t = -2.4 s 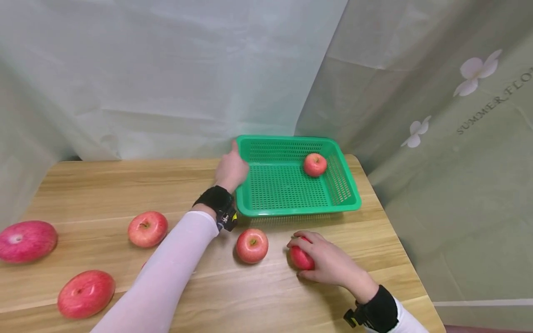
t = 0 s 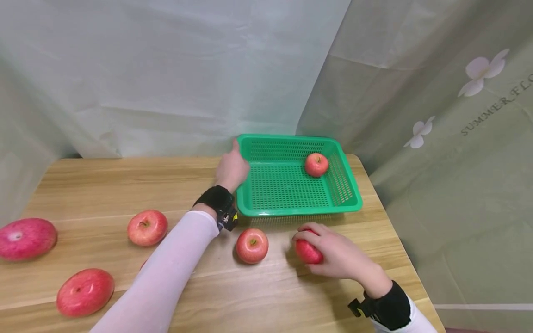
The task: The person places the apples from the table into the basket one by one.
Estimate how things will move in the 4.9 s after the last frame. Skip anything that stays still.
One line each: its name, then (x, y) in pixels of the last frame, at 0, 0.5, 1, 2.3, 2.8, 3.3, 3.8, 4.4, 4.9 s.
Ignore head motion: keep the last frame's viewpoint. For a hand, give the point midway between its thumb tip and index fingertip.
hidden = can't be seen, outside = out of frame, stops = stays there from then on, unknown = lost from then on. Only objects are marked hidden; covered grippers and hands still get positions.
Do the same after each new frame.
deep red apple: (310, 248) (321, 238) (326, 224) (331, 189) (329, 187) (326, 189) (325, 194) stops
right hand: (292, 254) (302, 244) (306, 227) (314, 187) (313, 186) (310, 192) (311, 196) (310, 198) (307, 199)

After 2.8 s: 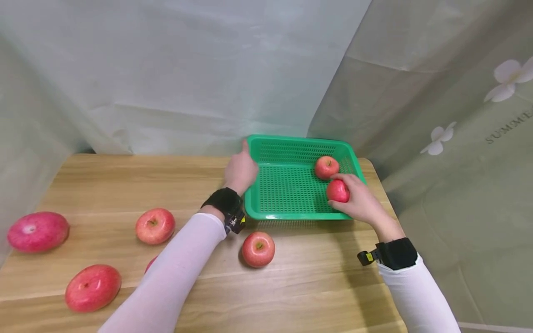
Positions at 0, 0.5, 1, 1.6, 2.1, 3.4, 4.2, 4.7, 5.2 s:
deep red apple: (339, 191) (336, 194) (335, 199) stops
right hand: (322, 190) (319, 196) (320, 200) (319, 202) (316, 203) (313, 198) (315, 192) stops

